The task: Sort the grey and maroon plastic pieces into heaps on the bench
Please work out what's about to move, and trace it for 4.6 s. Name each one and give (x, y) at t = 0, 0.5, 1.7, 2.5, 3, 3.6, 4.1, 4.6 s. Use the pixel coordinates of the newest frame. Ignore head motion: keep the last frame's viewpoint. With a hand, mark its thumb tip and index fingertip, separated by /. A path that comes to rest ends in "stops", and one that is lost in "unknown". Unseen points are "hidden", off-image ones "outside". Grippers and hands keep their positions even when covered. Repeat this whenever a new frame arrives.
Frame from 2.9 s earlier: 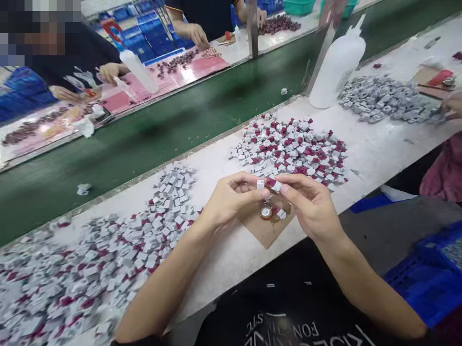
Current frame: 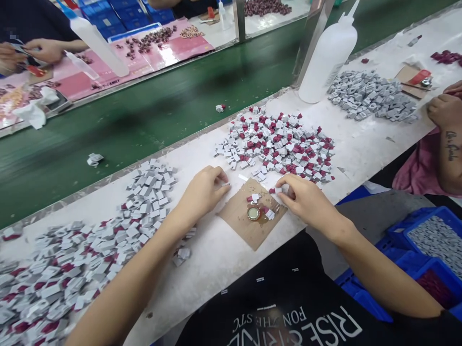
grey and maroon plastic piece: (276, 190) (275, 192) (229, 191) (256, 217) (247, 193) (232, 203) (49, 173) (100, 151)
grey and maroon plastic piece: (221, 108) (221, 108) (221, 108) (221, 108) (221, 108) (221, 108) (221, 108) (162, 116)
small grey plastic piece: hidden (221, 189) (235, 184) (222, 190) (248, 188) (238, 197) hidden hidden
left hand: (227, 186)/(225, 185) (225, 192)/(222, 191) (249, 199)/(240, 186) (231, 196)/(225, 189) (262, 197)/(252, 185) (259, 211)/(244, 197) (95, 170)/(78, 169) (130, 149)/(114, 153)
right hand: (281, 193)/(278, 193) (280, 194)/(274, 192) (245, 184)/(239, 180) (266, 217)/(261, 217) (266, 187)/(266, 182) (251, 199)/(253, 195) (136, 156)/(129, 151) (181, 119)/(181, 120)

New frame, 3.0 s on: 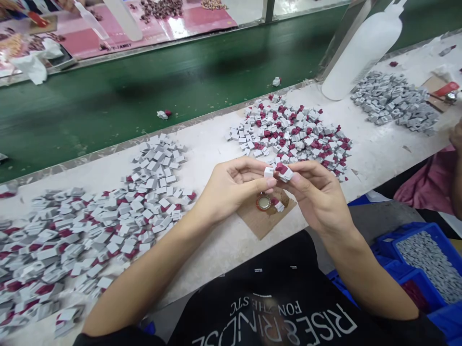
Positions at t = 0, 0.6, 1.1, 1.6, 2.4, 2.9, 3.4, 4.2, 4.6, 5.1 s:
grey and maroon plastic piece: (284, 172) (264, 181) (55, 127) (109, 114) (88, 128) stops
grey and maroon plastic piece: (164, 114) (164, 114) (164, 114) (167, 82) (289, 120) (287, 155) (296, 186) (287, 206) (282, 211) (284, 204)
small grey plastic piece: (269, 173) (258, 180) hidden hidden hidden hidden hidden hidden hidden hidden
small grey plastic piece: hidden hidden hidden hidden hidden (227, 148) (274, 183) (264, 198) (233, 192) (252, 190)
left hand: (286, 182)/(271, 172) (282, 196)/(264, 182) (101, 134)/(83, 131) (139, 120)/(122, 122) (175, 152)/(175, 150) (236, 148)/(217, 151) (287, 184)/(287, 179) (283, 201)/(276, 194) (246, 193)/(236, 194) (265, 194)/(255, 188)
right hand: (290, 174)/(286, 170) (272, 184)/(273, 180) (145, 128)/(138, 121) (196, 96)/(195, 97) (287, 126)/(287, 129) (281, 168)/(294, 167) (287, 190)/(282, 184) (278, 210)/(276, 196) (281, 209)/(277, 204) (280, 200)/(278, 193)

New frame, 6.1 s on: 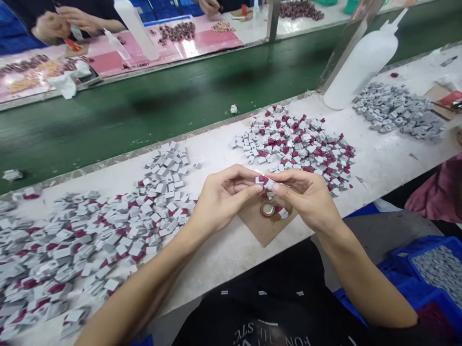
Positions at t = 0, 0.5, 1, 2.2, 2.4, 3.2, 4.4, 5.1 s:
grey and maroon plastic piece: (266, 183) (189, 114) (53, 157) stops
grey and maroon plastic piece: (234, 109) (218, 112) (218, 117) (296, 219) (302, 209) (290, 191) (194, 99) (160, 116)
grey and maroon plastic piece: hidden hidden (300, 84) (300, 84) (300, 84) (300, 84) (249, 99) (269, 175)
small grey plastic piece: hidden hidden (181, 147) (246, 188) (251, 184) (269, 186) hidden hidden
left hand: (274, 189)/(263, 180) (192, 120)/(188, 120) (185, 149)/(185, 143) (261, 193)/(252, 192) (263, 189)/(256, 183) (286, 196)/(275, 185) (208, 113)/(207, 111) (185, 160)/(187, 160)
right hand: (268, 188)/(267, 179) (222, 114)/(224, 113) (223, 127)/(220, 122) (286, 213)/(281, 209) (292, 203)/(289, 198) (288, 189)/(283, 182) (249, 106)/(245, 106) (274, 179)/(267, 173)

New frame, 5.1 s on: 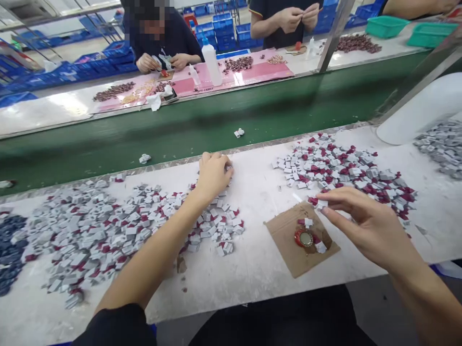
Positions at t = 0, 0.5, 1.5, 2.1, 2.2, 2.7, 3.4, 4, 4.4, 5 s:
grey and maroon plastic piece: (318, 203) (325, 241) (354, 207) (346, 210) (341, 201) (265, 122) (245, 133) stops
grey and maroon plastic piece: hidden hidden (352, 112) (352, 112) (352, 112) (352, 112) (309, 111) (343, 219) (344, 238) (334, 245)
small grey plastic piece: hidden (277, 191) (322, 199) (316, 204) (312, 198) hidden hidden hidden hidden hidden
left hand: (229, 170)/(231, 169) (283, 196)/(281, 190) (334, 208)/(327, 198) (331, 214)/(324, 207) (324, 207)/(320, 200) (264, 129)/(259, 128) (238, 166)/(238, 161) (229, 183)/(230, 185) (275, 192)/(269, 188) (266, 203)/(263, 203)
right hand: (322, 207)/(314, 199) (323, 244)/(320, 244) (347, 207)/(342, 201) (330, 212)/(327, 204) (325, 204)/(320, 197) (329, 131)/(326, 126) (311, 117)/(310, 118) (342, 216)/(340, 217) (336, 235)/(338, 236) (328, 244)/(325, 244)

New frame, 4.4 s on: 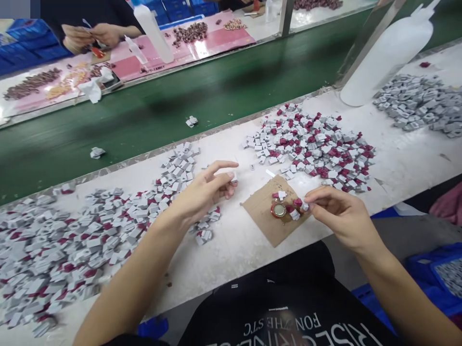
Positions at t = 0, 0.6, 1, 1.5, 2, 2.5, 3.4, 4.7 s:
grey and maroon plastic piece: (301, 204) (297, 216) (291, 218) (306, 203) (318, 190) hidden (199, 92) (40, 95)
grey and maroon plastic piece: hidden hidden hidden hidden (334, 80) (334, 80) (295, 79) (290, 196)
small grey plastic piece: (234, 178) (237, 184) (239, 188) (266, 183) (284, 177) (279, 182) hidden hidden
left hand: (240, 173)/(238, 170) (239, 186)/(237, 187) (240, 191)/(242, 189) (271, 190)/(268, 182) (298, 186)/(288, 176) (289, 191)/(285, 183) (209, 112)/(206, 109) (227, 184)/(231, 184)
right hand: (303, 204)/(305, 204) (299, 213)/(295, 213) (297, 215)/(292, 214) (304, 195)/(307, 196) (303, 179)/(307, 179) (291, 187)/(290, 182) (291, 92)/(290, 91) (295, 197)/(294, 196)

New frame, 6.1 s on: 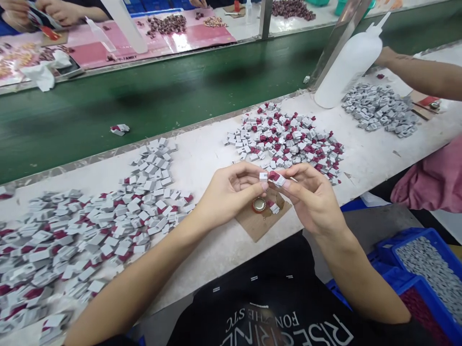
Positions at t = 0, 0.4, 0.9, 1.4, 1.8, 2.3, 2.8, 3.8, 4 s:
grey and maroon plastic piece: (276, 179) (267, 179) (255, 168) (236, 124) (210, 103) (203, 104) (157, 117) stops
grey and maroon plastic piece: (307, 80) (307, 80) (307, 80) (307, 80) (271, 82) (254, 83) (225, 126) (268, 199) (273, 192)
small grey plastic piece: (263, 176) (260, 179) (251, 170) hidden hidden hidden hidden hidden hidden
left hand: (275, 186)/(269, 178) (274, 189)/(266, 181) (261, 179)/(256, 175) (242, 135)/(237, 135) (215, 110)/(210, 110) (207, 112)/(201, 103) (235, 135)/(238, 136) (177, 196)/(184, 188) (175, 198)/(177, 196)
right hand: (281, 179)/(286, 177) (272, 186)/(274, 185) (255, 174)/(263, 177) (237, 133)/(245, 131) (258, 96)/(253, 90) (255, 91)/(253, 91) (239, 134)/(242, 133) (273, 201)/(275, 193) (275, 197)/(279, 188)

